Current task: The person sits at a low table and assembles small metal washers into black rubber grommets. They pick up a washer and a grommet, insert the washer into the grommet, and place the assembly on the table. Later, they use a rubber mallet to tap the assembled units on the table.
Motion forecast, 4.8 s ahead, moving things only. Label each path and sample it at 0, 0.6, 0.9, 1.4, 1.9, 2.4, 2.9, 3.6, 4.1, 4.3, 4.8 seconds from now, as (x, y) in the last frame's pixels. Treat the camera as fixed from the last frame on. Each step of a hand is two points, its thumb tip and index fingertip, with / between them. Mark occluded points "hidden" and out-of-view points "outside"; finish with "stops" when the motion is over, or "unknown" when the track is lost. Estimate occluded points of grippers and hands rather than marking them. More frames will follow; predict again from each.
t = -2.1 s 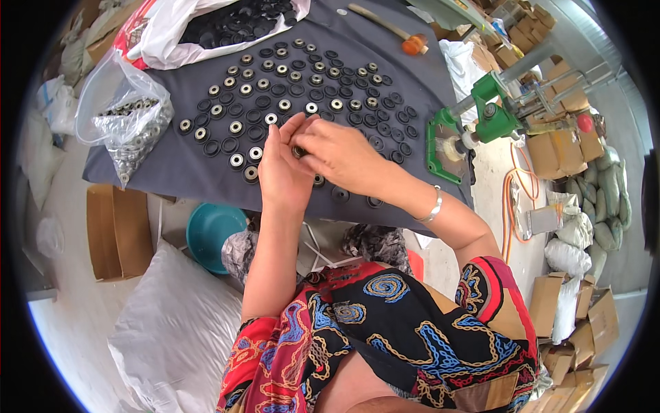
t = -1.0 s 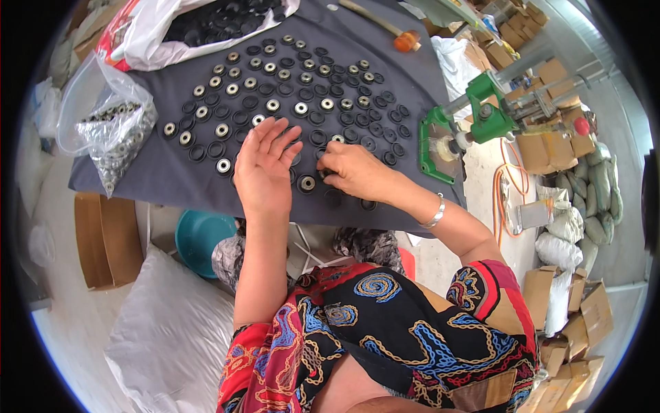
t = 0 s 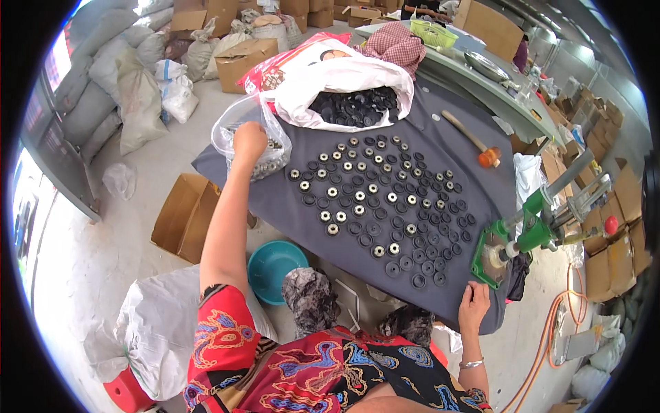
handful of metal washers: hidden hidden hidden hidden (253, 129) (247, 129) (252, 139) (405, 327) (405, 340) (406, 342) (405, 332)
left hand: (264, 134)/(262, 131) (281, 159)/(271, 135) (274, 137)/(265, 130) (272, 138)/(270, 135) (252, 119)/(250, 114) (234, 114)/(242, 114) (236, 127)/(251, 122) (416, 303)/(423, 322) (411, 316)/(421, 327) (410, 317)/(421, 325) (403, 306)/(419, 314)
right hand: (470, 289)/(470, 285) (471, 292)/(471, 288) (470, 293)/(470, 289) (471, 295)/(472, 291) (470, 292)/(470, 290) (469, 291)/(470, 289) (468, 288)/(469, 286) (423, 305)/(409, 302) (412, 320)/(406, 313) (411, 325)/(408, 313) (410, 323)/(415, 301)

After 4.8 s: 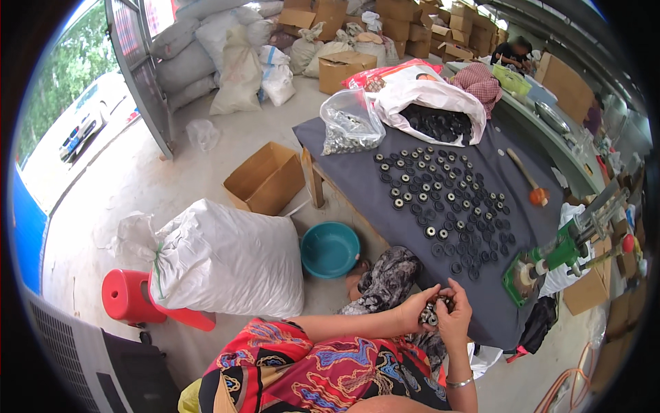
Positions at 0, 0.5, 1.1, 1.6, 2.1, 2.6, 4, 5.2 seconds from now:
handful of metal washers: (431, 313) (428, 313) (417, 298) (406, 298) (402, 294) (406, 297) (407, 299) (403, 291)
round metal washer: hidden (443, 298) (459, 281) (450, 246) (436, 248) stops
round metal washer: hidden hidden hidden hidden hidden (419, 280) (451, 247) (451, 247)
round metal washer: hidden hidden hidden hidden hidden hidden (418, 290) (461, 245)
left hand: (437, 286)/(448, 298) (438, 289)/(445, 295) (424, 278)/(433, 288) (415, 276)/(419, 287) (409, 273)/(412, 285) (415, 276)/(415, 285) (418, 278)/(422, 284) (411, 274)/(418, 276)
right hand: (439, 303)/(448, 282) (442, 300)/(446, 285) (459, 286)/(462, 275) (449, 250)/(450, 243) (437, 252)/(437, 247) (421, 287)/(418, 279) (420, 295)/(420, 287) (460, 248)/(463, 246)

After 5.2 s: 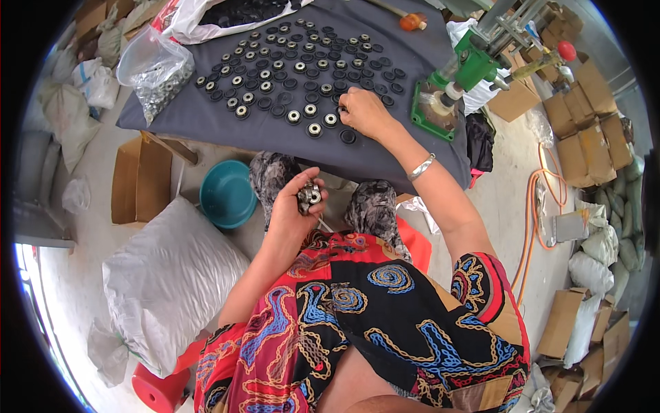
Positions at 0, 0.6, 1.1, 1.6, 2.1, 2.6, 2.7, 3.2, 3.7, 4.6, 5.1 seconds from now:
handful of metal washers: (308, 196) (316, 194) (323, 196) (306, 190) (304, 193) (303, 184) (303, 185) (312, 182) (320, 171) (321, 193) (302, 194)
round metal washer: hidden hidden (325, 173) (362, 88) (357, 91) (356, 92) (356, 92) (356, 92) (356, 92) (356, 92) hidden
round metal washer: hidden hidden hidden hidden hidden hidden hidden hidden (317, 169) (334, 167) (347, 116)
left hand: (304, 174)/(313, 170) (308, 167)/(318, 166) (321, 170)/(329, 175) (302, 166)/(314, 166) (298, 169)/(310, 169) (287, 160)/(308, 161) (287, 162)/(307, 161) (306, 161)/(312, 157) (311, 151)/(321, 151) (319, 170)/(327, 175) (297, 175)/(304, 170)
right hand: (343, 113)/(345, 108) (319, 193)/(319, 181) (331, 179)/(327, 169) (361, 94)/(361, 89) (359, 96)/(360, 92) (344, 108)/(347, 104) (321, 159)/(325, 152) (316, 188)/(315, 181) (324, 168)/(322, 166) (337, 171)/(337, 164) (352, 123)/(350, 113)

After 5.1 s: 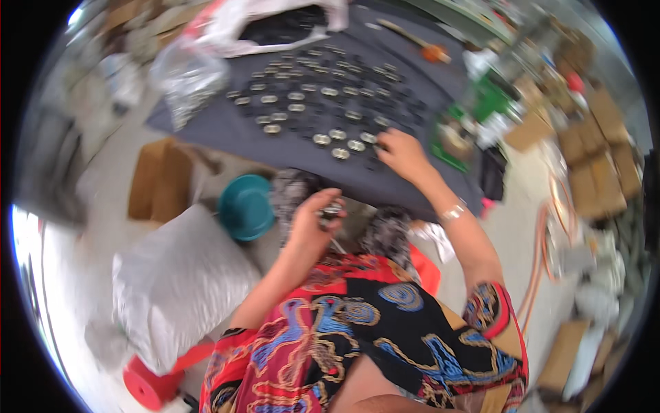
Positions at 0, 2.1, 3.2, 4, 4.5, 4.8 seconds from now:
handful of metal washers: (330, 213) (348, 200) (359, 166) (366, 190) (351, 207) (347, 210)
round metal washer: hidden hidden hidden (389, 160) (414, 140) (395, 132)
left hand: (329, 195)/(335, 191) (346, 175)/(353, 185) (353, 137)/(364, 146) (366, 177)/(371, 172) (352, 186)/(359, 183) (345, 187)/(353, 189)
right hand: (383, 152)/(382, 143) (353, 187)/(348, 178) (359, 149)/(356, 144) (391, 166)/(387, 158) (416, 146)/(416, 138) (396, 138)/(394, 130)

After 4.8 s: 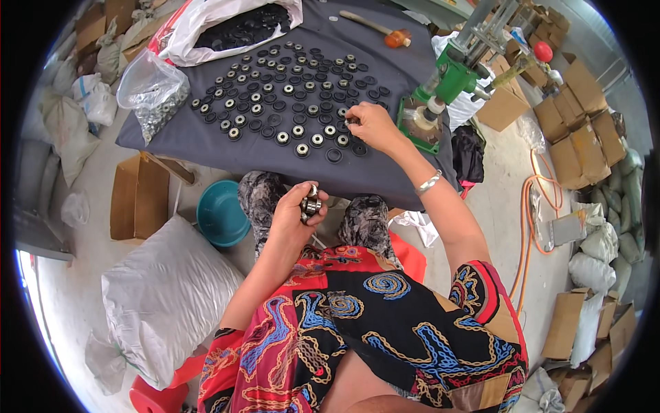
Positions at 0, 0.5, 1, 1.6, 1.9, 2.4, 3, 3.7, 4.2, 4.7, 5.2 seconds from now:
handful of metal washers: (309, 206) (304, 206) (314, 205) (308, 209) (306, 208) (312, 203) (324, 211) (315, 208) (311, 199) (316, 205) (307, 205)
round metal washer: hidden hidden (320, 182) (363, 129) (358, 134) stops
round metal washer: hidden hidden hidden hidden hidden hidden (362, 167) (362, 147) (359, 147) stops
left hand: (304, 183)/(313, 183) (298, 180)/(305, 186) (310, 176)/(312, 189) (305, 188)/(314, 183) (304, 188)/(307, 187) (303, 179)/(320, 181) (320, 186)/(334, 191) (312, 187)/(320, 184) (302, 180)/(317, 178) (310, 184)/(324, 180) (303, 183)/(316, 182)
right hand: (351, 126)/(349, 118) (347, 125)/(344, 122) (319, 193)/(320, 183) (363, 134)/(362, 127) (358, 137)/(357, 130) (331, 180)/(328, 172) (363, 165)/(365, 162) (365, 151)/(365, 144) (360, 152)/(362, 146) (331, 205)/(332, 196) (362, 116)/(362, 107)

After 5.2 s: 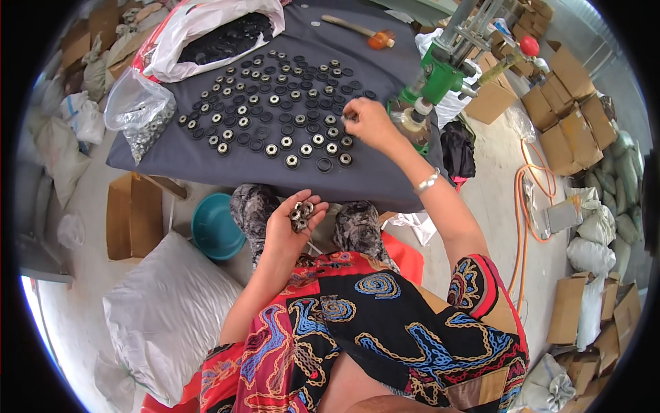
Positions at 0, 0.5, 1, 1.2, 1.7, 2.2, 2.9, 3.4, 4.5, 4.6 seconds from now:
handful of metal washers: (300, 216) (289, 218) (289, 213) (290, 210) (311, 216) (296, 216) (300, 209) (301, 210) (277, 215) (281, 210)
round metal washer: (349, 116) (339, 106) stops
round metal washer: hidden hidden hidden hidden hidden hidden hidden (313, 192) (353, 82) (355, 81)
left hand: (294, 195)/(307, 192) (282, 198)/(293, 195) (280, 193)/(295, 189) (277, 190)/(296, 185) (305, 196)/(317, 193) (289, 195)/(304, 190) (284, 187)/(306, 184) (291, 189)/(308, 187) (270, 196)/(283, 188) (274, 189)/(288, 182)
right hand: (348, 122)/(347, 113) (341, 111)/(339, 106) (344, 106)/(343, 101) (302, 183)/(299, 175) (325, 212)/(323, 202) (356, 115)/(354, 107) (316, 175)/(313, 164) (324, 190)/(318, 181) (356, 88)/(353, 84) (359, 87)/(356, 84)

